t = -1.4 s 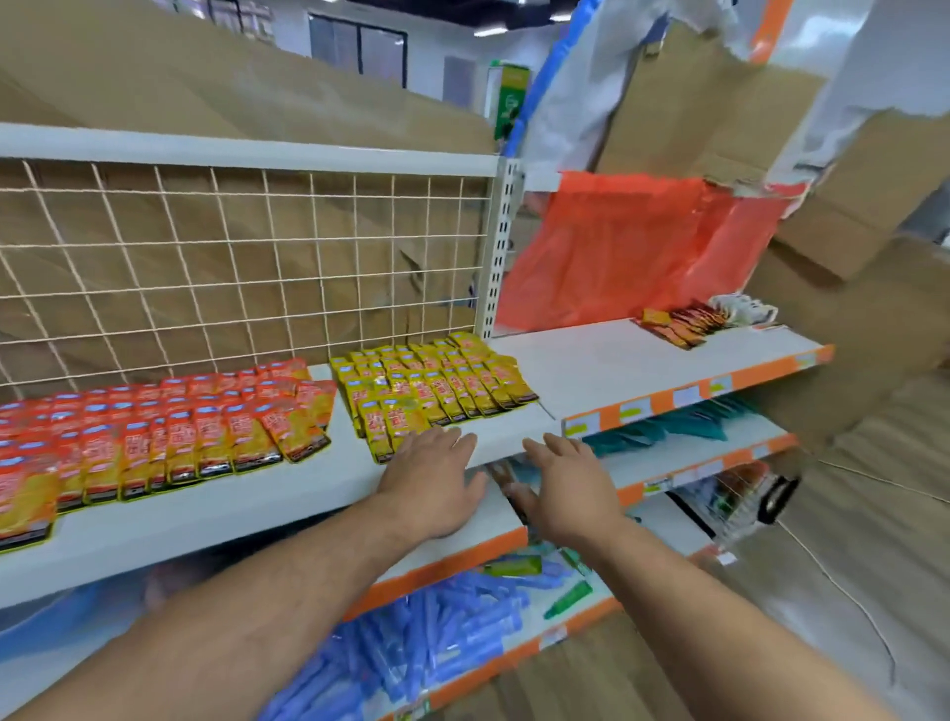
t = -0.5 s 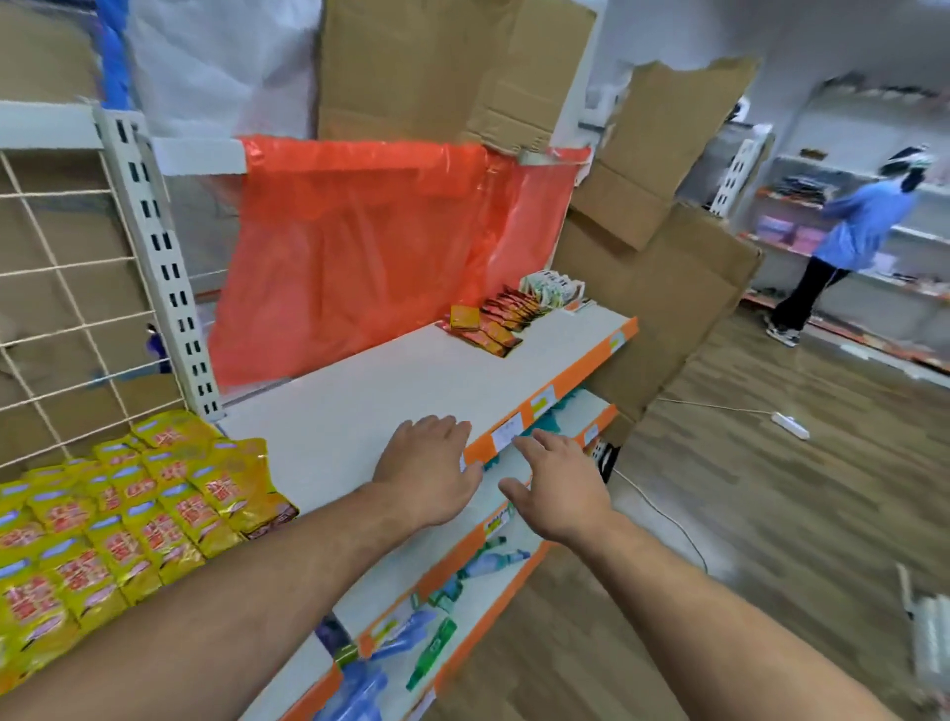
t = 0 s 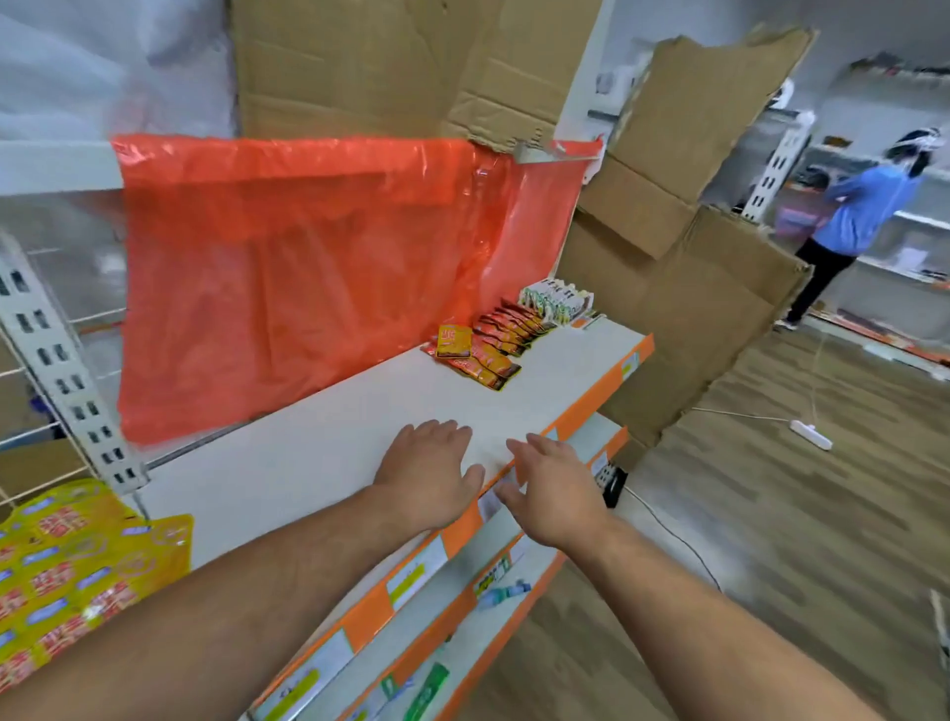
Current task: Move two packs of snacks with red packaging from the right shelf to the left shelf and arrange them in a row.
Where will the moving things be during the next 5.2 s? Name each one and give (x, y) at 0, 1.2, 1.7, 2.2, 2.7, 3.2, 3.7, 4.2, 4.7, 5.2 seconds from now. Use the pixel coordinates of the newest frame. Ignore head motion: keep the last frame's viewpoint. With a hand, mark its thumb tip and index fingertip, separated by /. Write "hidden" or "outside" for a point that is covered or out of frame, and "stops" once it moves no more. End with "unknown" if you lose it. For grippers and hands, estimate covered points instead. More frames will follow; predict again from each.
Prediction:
red snack pack: (478, 373) (480, 367) (477, 369) (486, 377) (454, 397) (308, 511) outside hidden hidden hidden
red snack pack: (494, 363) (497, 354) (503, 354) (504, 367) (474, 376) (346, 468) outside outside hidden hidden
left hand: (478, 463)/(464, 431) (480, 368)/(460, 387) (486, 372)/(456, 382) (482, 389)/(470, 378) (456, 409)/(448, 406) (305, 533)/(299, 536) outside unknown
right hand: (495, 480)/(511, 436) (504, 372)/(497, 352) (494, 365)/(502, 362) (500, 370)/(511, 373) (468, 377)/(479, 371) (354, 479)/(357, 475) outside outside unknown

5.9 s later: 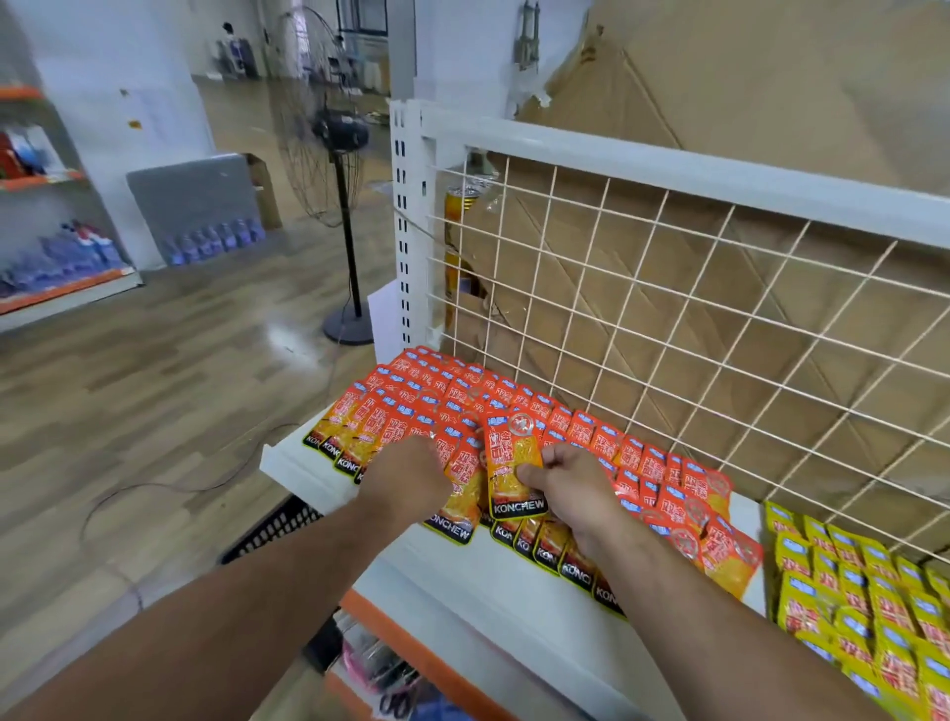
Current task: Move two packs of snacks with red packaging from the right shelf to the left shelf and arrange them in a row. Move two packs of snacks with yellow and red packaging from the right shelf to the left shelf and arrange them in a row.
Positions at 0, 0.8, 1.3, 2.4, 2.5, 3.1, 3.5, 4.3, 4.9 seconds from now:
red snack pack: (515, 465) (498, 489) (489, 501) (492, 495) (492, 495) (492, 495) hidden hidden hidden
left hand: (427, 479)/(433, 479) (438, 430)/(452, 399) (420, 445)/(437, 412) (534, 584)/(563, 520) (578, 630)/(607, 555) outside outside unknown
right hand: (515, 471)/(530, 473) (493, 495)/(500, 497) (493, 506)/(505, 508) (556, 626)/(622, 586) (600, 682)/(673, 639) outside unknown

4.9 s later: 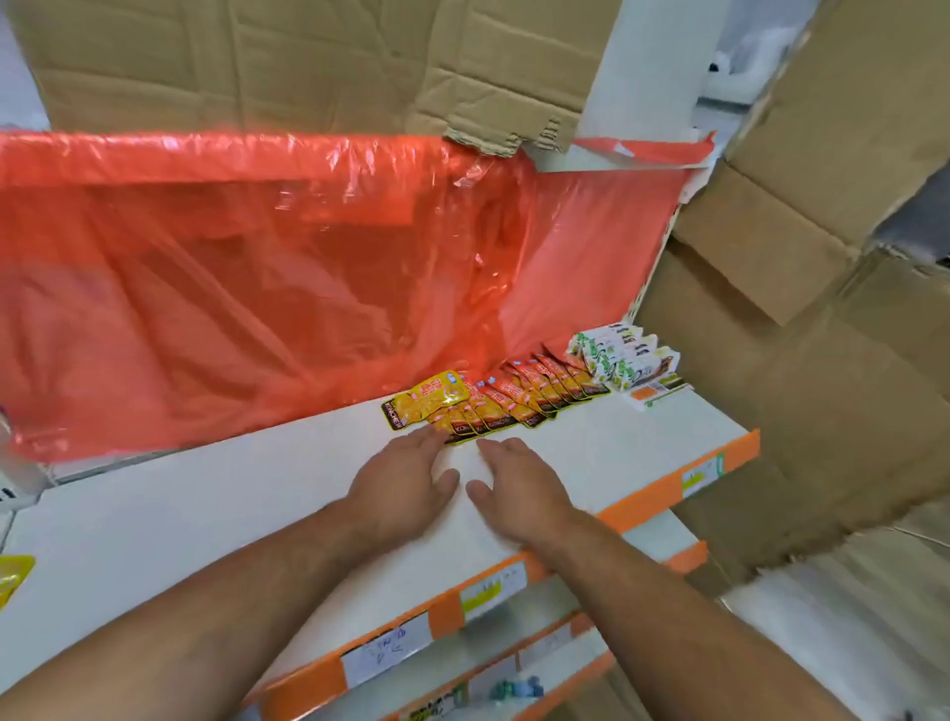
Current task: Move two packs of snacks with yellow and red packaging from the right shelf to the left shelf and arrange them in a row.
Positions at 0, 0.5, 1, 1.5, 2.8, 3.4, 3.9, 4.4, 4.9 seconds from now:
red snack pack: (453, 424) (453, 424) (450, 446) (425, 458) (420, 470) (398, 494) (240, 620) outside hidden
red snack pack: (482, 415) (482, 415) (482, 415) (445, 443) (443, 457) (431, 475) (307, 576) outside hidden
left hand: (453, 470)/(445, 426) (465, 457)/(441, 416) (438, 476)/(434, 481) (428, 474)/(412, 470) (424, 489)/(401, 453) (414, 512)/(394, 507) (254, 638)/(241, 641) outside unknown
right hand: (469, 479)/(483, 436) (464, 458)/(459, 411) (463, 475)/(448, 454) (431, 466)/(457, 438) (445, 501)/(445, 465) (416, 480)/(416, 482) (293, 580)/(292, 586) outside outside

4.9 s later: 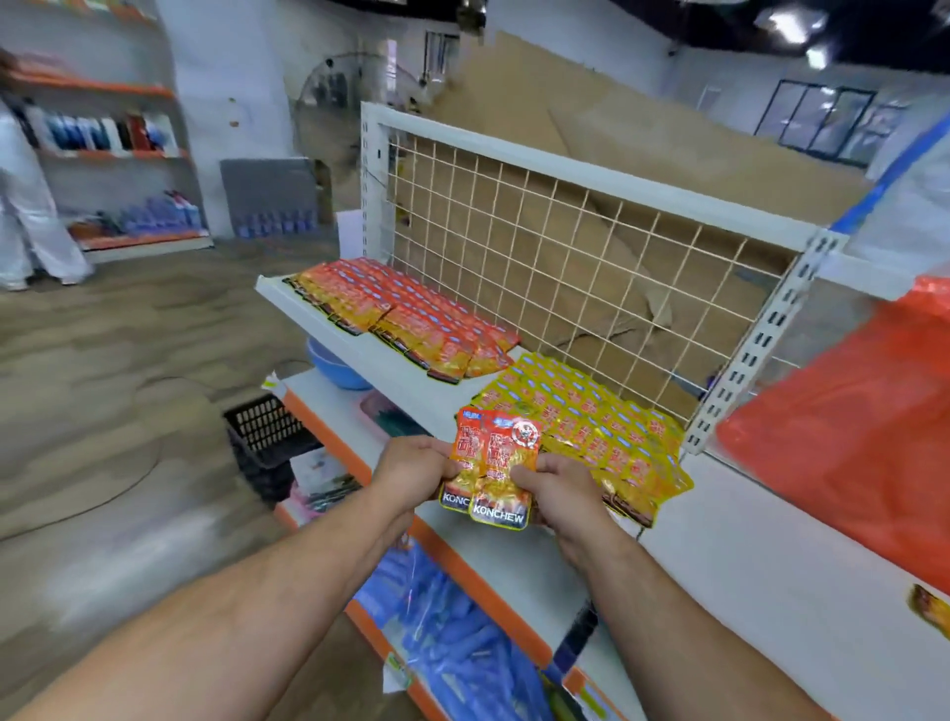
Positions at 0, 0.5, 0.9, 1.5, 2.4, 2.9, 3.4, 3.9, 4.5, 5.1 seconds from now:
red snack pack: (466, 459) (371, 388) (361, 335) (372, 322) (376, 322) (371, 319) (371, 319) (371, 319) (371, 319) hidden
red snack pack: (506, 470) (399, 372) (389, 314) (376, 291) (366, 296) (366, 300) (362, 295) (364, 301) (366, 308) hidden
left hand: (453, 474)/(460, 461) (360, 393)/(361, 384) (357, 335)/(354, 331) (359, 313)/(363, 305) (366, 308)/(364, 310) (366, 296)/(378, 283) (367, 300)/(379, 286) (395, 325)/(421, 313) (479, 424)/(517, 409) (668, 586)/(705, 563)
right hand: (507, 475)/(506, 478) (407, 385)/(413, 389) (392, 330)/(409, 332) (399, 315)/(404, 313) (393, 325)/(401, 325) (390, 325)/(396, 330) (394, 318)/(411, 323) (401, 338)/(433, 342) (487, 444)/(535, 458) (677, 627)/(750, 631)

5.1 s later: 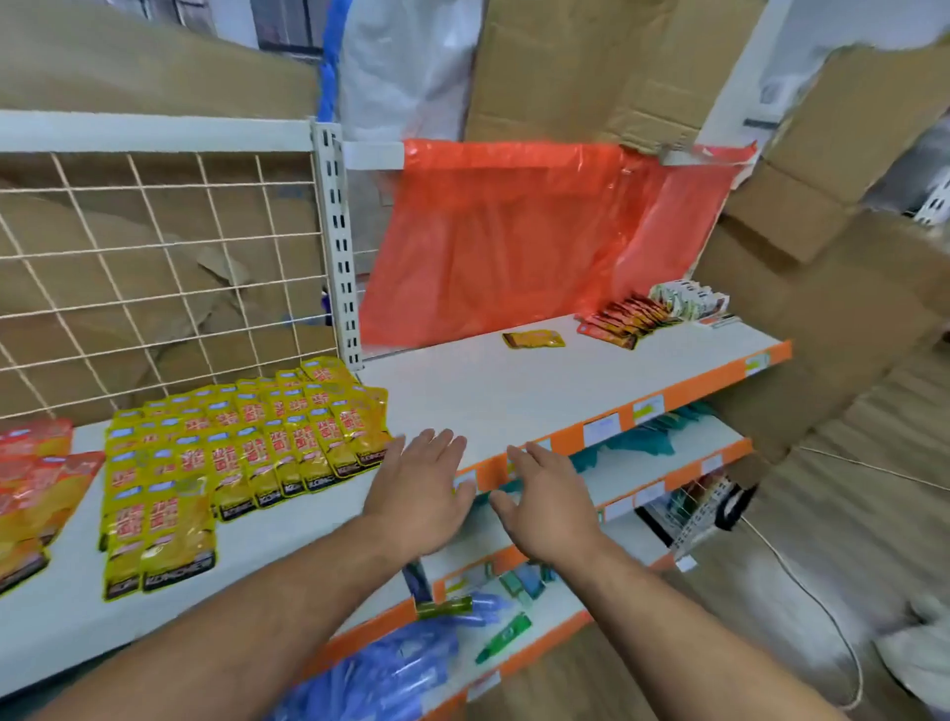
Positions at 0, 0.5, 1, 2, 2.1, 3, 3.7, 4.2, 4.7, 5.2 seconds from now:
yellow snack pack: (534, 339) (534, 339) (534, 339) (539, 363) (538, 364) (532, 356) (497, 398) (444, 442) (269, 494) (212, 510)
red snack pack: (606, 336) (606, 336) (606, 336) (575, 357) (576, 360) (574, 361) (531, 388) (487, 420) (330, 464) (288, 480)
left hand: (470, 474)/(461, 434) (553, 383)/(549, 355) (570, 359)/(553, 335) (544, 352)/(532, 348) (546, 356)/(517, 345) (531, 362)/(526, 353) (497, 409)/(497, 398) (443, 457)/(436, 445) (259, 503)/(250, 495) (185, 524)/(173, 523)
right hand: (490, 488)/(510, 442) (567, 401)/(588, 379) (599, 370)/(611, 349) (592, 363)/(586, 353) (588, 351)/(587, 354) (579, 362)/(584, 356) (542, 388)/(542, 383) (500, 422)/(499, 415) (335, 462)/(345, 449) (284, 480)/(301, 471)

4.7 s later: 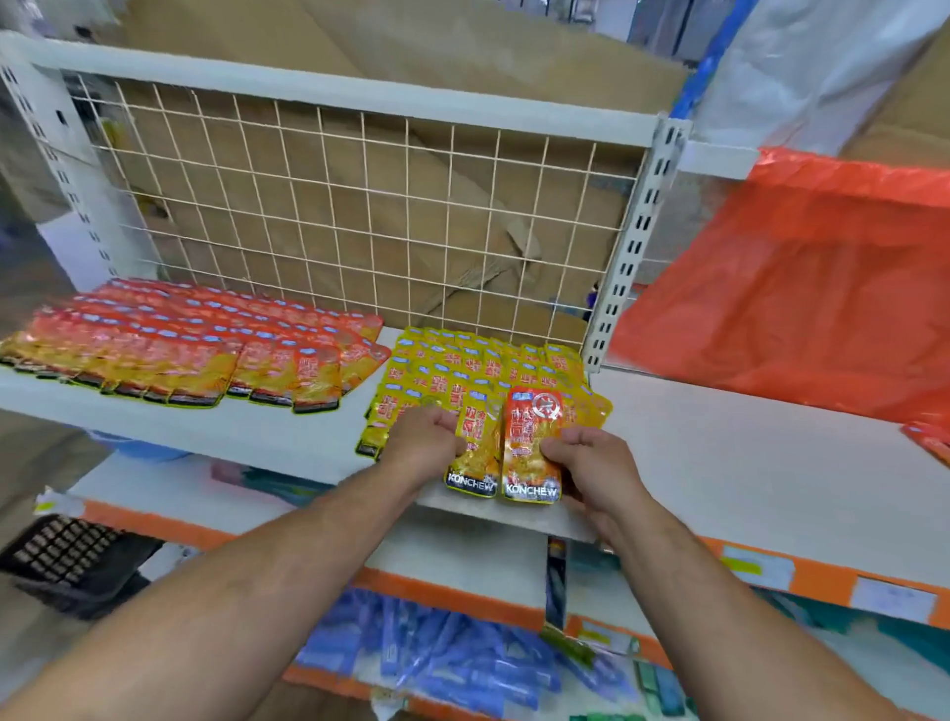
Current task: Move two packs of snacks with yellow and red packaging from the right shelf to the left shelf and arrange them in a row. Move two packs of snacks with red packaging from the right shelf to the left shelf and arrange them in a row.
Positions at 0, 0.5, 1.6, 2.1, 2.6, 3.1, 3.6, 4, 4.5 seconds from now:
yellow snack pack: (477, 443) (432, 430) stops
red snack pack: (533, 446) (490, 437) (296, 400) (223, 372) (231, 377) (216, 374) (216, 374) (216, 374) hidden
left hand: (467, 445)/(464, 436) (413, 430)/(407, 425) (277, 395)/(278, 409) (215, 369)/(207, 376) (212, 364)/(206, 349) (221, 353)/(225, 332) (306, 421)/(340, 382) (429, 476)/(457, 429) (706, 585)/(712, 521)
right hand: (538, 446)/(552, 440) (492, 438)/(506, 438) (305, 403)/(314, 401) (289, 379)/(281, 384) (265, 373)/(301, 339) (272, 391)/(304, 363) (328, 447)/(374, 412) (454, 497)/(503, 491) (738, 633)/(787, 597)

